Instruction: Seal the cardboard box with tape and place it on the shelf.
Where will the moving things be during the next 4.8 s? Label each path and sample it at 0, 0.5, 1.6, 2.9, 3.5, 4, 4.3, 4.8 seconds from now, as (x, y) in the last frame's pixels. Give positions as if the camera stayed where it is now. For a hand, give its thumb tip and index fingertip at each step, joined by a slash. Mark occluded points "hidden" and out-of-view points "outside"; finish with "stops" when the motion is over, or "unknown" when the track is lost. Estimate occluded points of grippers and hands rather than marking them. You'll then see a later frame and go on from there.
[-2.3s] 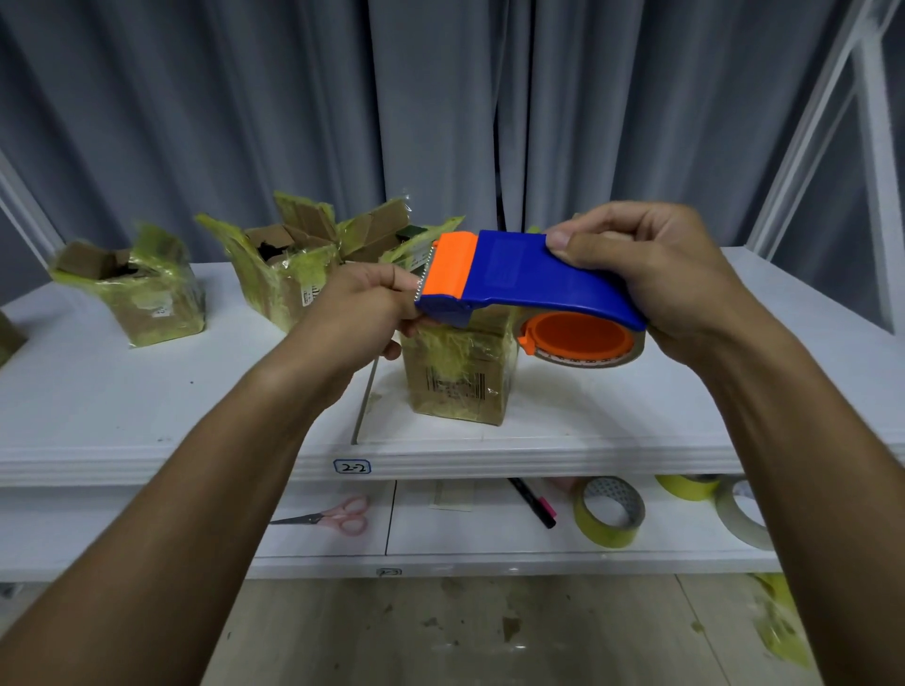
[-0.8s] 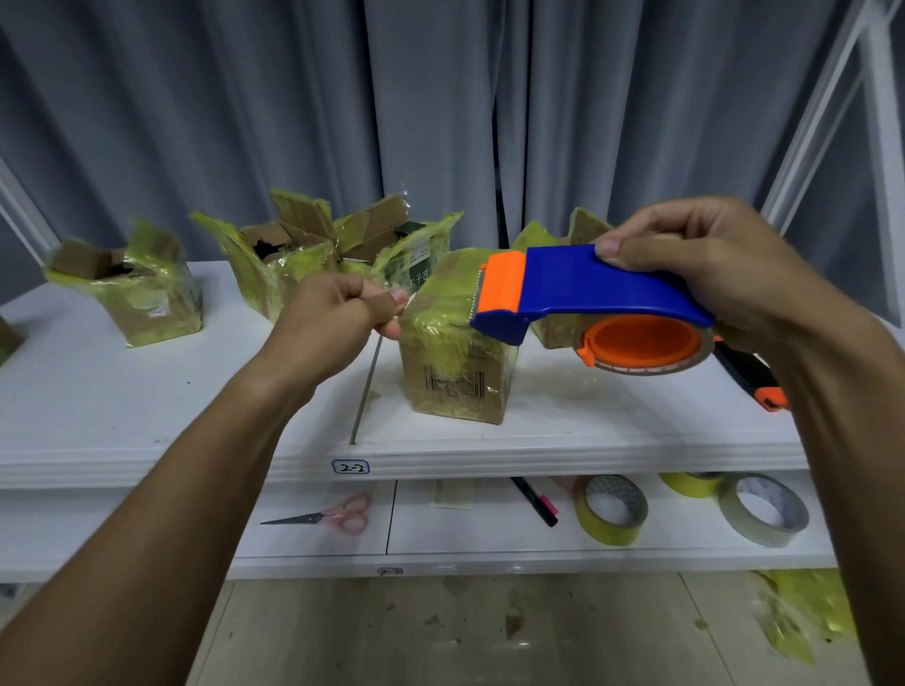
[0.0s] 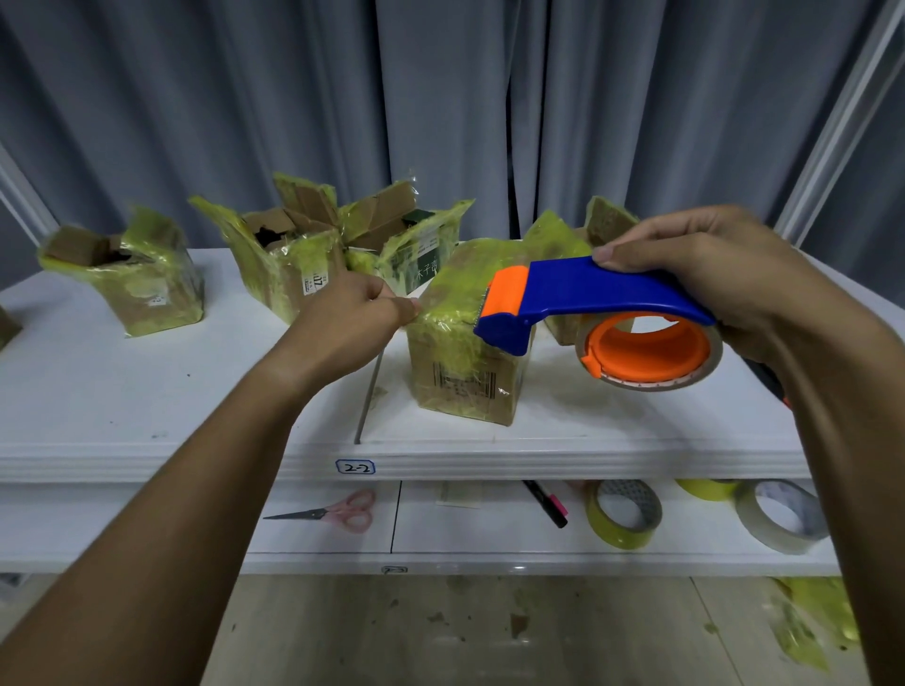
blue and orange tape dispenser: (600, 308) (600, 309) (659, 320) (665, 339) (624, 340) (643, 329) (664, 321) (671, 311)
yellow-taped cardboard box with barcode: (468, 337) (468, 337) (491, 334) (506, 332) (500, 332) (507, 326) (509, 321) (471, 319)
left hand: (423, 293)/(383, 325) (418, 311)/(436, 305) (487, 331)/(498, 308) (512, 339)/(520, 311) (520, 334)/(517, 322) (540, 334)/(509, 320) (533, 325)/(518, 307) (494, 307)/(476, 293)
right hand: (591, 249)/(592, 262) (591, 251)/(591, 263) (657, 267)/(640, 270) (628, 282)/(639, 287) (584, 284)/(590, 290) (602, 272)/(606, 283) (631, 259)/(631, 275) (644, 248)/(644, 265)

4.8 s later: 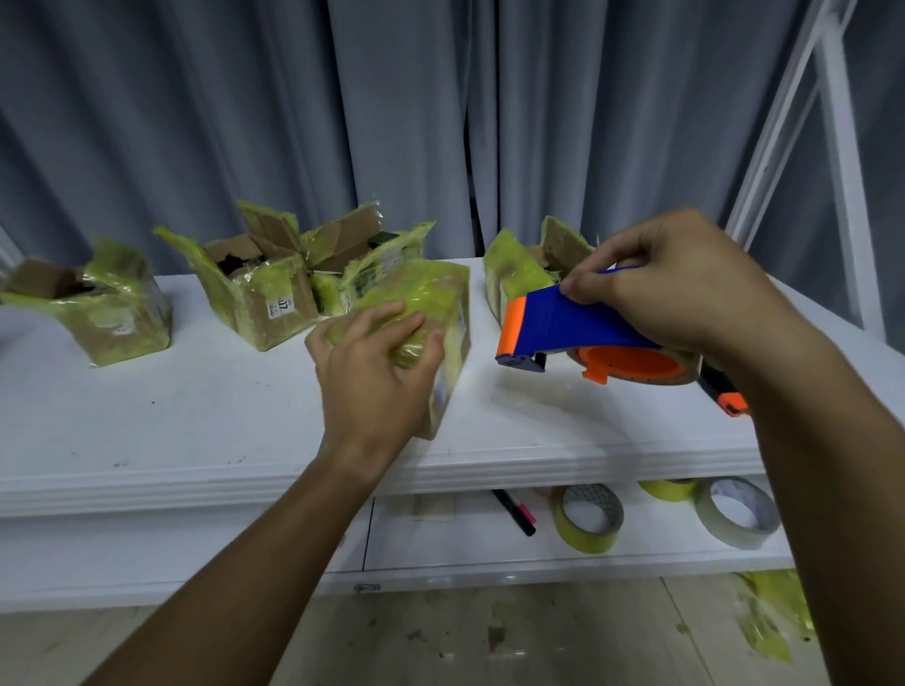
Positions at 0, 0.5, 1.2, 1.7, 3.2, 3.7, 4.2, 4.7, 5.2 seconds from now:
blue and orange tape dispenser: (591, 327) (535, 321) (547, 284) (763, 121) hidden hidden hidden hidden hidden
yellow-taped cardboard box with barcode: (413, 339) (405, 338) (413, 298) (501, 184) hidden hidden outside outside outside
left hand: (439, 327)/(425, 314) (430, 345)/(375, 284) (430, 305)/(337, 234) (662, 112)/(547, 15) unknown
right hand: (564, 270)/(565, 285) (507, 267)/(512, 275) (530, 224)/(536, 232) (770, 25)/(769, 46) unknown

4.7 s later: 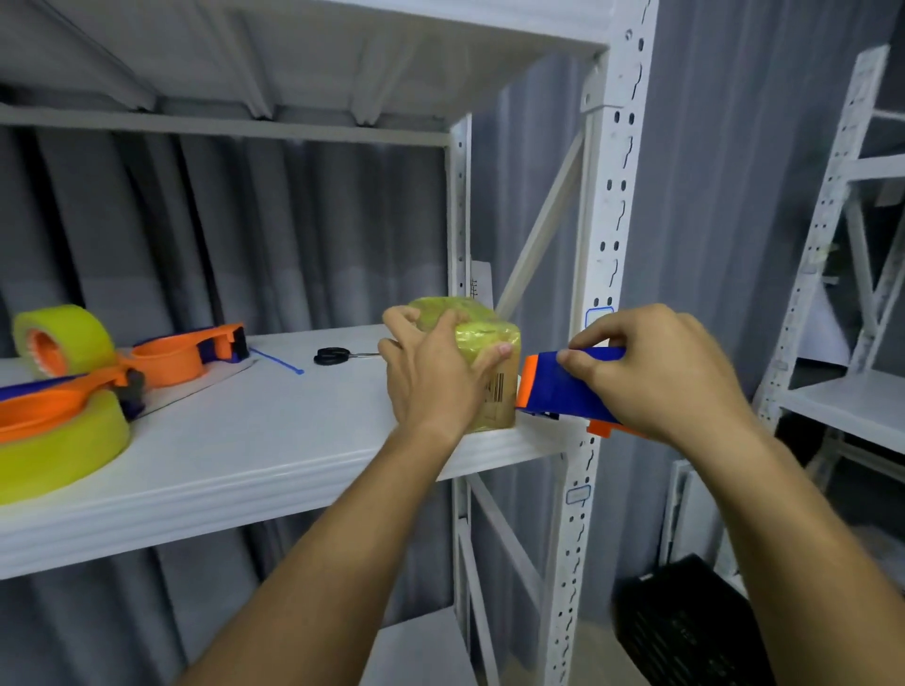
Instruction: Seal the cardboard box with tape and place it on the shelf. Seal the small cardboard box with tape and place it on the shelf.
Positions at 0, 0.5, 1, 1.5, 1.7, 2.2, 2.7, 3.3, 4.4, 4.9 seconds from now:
blue and orange tape dispenser: (578, 386) (601, 427) (243, 676) outside outside outside outside outside outside outside
yellow-taped cardboard box with barcode: (467, 361) (458, 355) (486, 326) (486, 326) hidden hidden hidden hidden hidden hidden
left hand: (510, 339)/(464, 320) (460, 363)/(428, 307) outside/(174, 620) outside outside outside outside outside outside outside
right hand: (565, 344)/(573, 351) (587, 377)/(594, 386) (208, 606)/(238, 597) outside outside outside outside outside outside outside

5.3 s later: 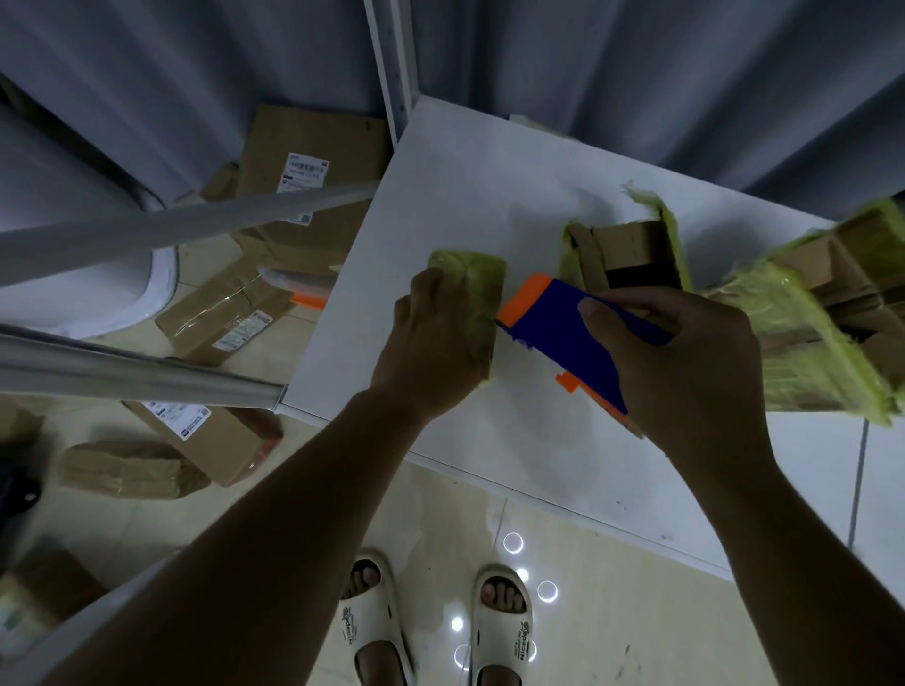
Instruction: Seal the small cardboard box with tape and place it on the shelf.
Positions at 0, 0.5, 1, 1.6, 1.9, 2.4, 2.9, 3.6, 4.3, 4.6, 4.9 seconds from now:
blue and orange tape dispenser: (577, 344) (541, 340) (502, 330) (494, 343) (495, 343) (517, 356) (529, 344) (514, 347) (527, 372) (519, 367) (517, 364)
small yellow-taped cardboard box: (465, 308) (477, 351) (467, 360) (461, 360) (463, 362) (469, 353) (471, 362) stops
left hand: (481, 341)/(477, 286) (455, 355)/(462, 323) (457, 366)/(448, 322) (459, 363)/(449, 289) (455, 366)/(449, 292) (456, 360)/(450, 301) (470, 372)/(456, 304) (442, 314)/(451, 314) (450, 304)/(460, 309) (451, 295)/(448, 307) (456, 290)/(445, 296)
right hand: (595, 301)/(599, 292) (570, 294)/(574, 297) (538, 286)/(540, 280) (530, 311)/(527, 307) (530, 313)/(532, 305) (549, 318)/(550, 311) (575, 320)/(565, 317) (570, 323)/(556, 309) (569, 362)/(561, 341) (556, 351)/(550, 332) (557, 344)/(548, 329)

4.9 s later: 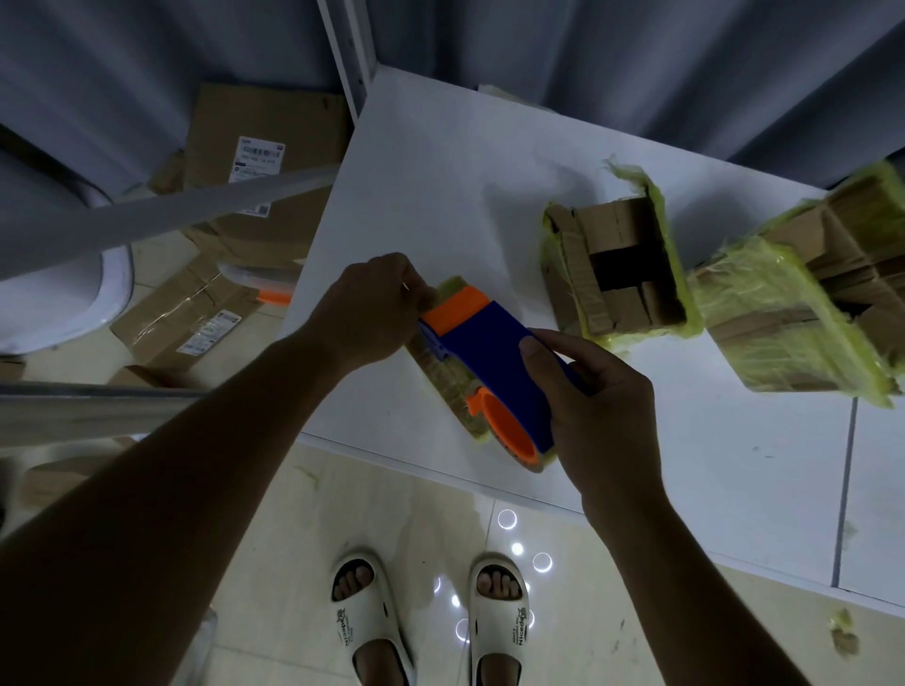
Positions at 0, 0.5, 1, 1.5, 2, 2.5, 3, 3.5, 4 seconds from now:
blue and orange tape dispenser: (499, 369) (491, 362) (486, 364) (503, 392) (517, 410) (524, 423) (549, 463) (553, 471) (581, 505)
small yellow-taped cardboard box: (452, 362) (452, 362) (452, 362) (457, 361) (461, 358) (468, 359) (477, 361) stops
left hand: (430, 285)/(419, 291) (435, 290)/(410, 270) (447, 298)/(427, 315) (443, 297)/(438, 303) (455, 309)/(438, 315) (474, 340)/(447, 322) (472, 341)/(451, 300) (473, 384)/(475, 369) (487, 392)/(493, 388)
right hand: (543, 346)/(531, 326) (533, 336)/(524, 320) (522, 343)/(519, 331) (530, 366)/(531, 359) (549, 392)/(546, 376) (552, 406)/(547, 391) (580, 448)/(573, 430) (582, 456)/(574, 433) (608, 493)/(603, 473)

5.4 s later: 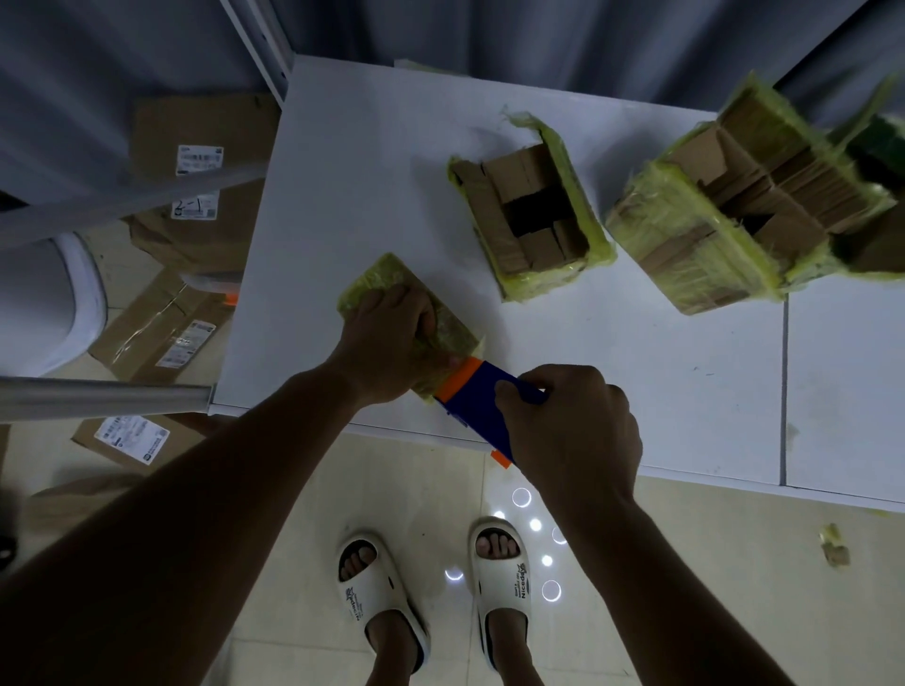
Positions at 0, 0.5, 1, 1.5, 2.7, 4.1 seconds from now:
blue and orange tape dispenser: (495, 407) (507, 449) (543, 425) (538, 423) (436, 465) (496, 420)
left hand: (457, 361)/(422, 333) (462, 374)/(419, 333) (450, 396)/(424, 332) (410, 412)/(419, 372) (376, 420)/(388, 414) (378, 393)/(358, 389)
right hand: (515, 385)/(516, 393) (521, 418)/(522, 421) (569, 398)/(563, 399) (572, 402)/(567, 394) (456, 452)/(452, 413) (489, 397)/(493, 370)

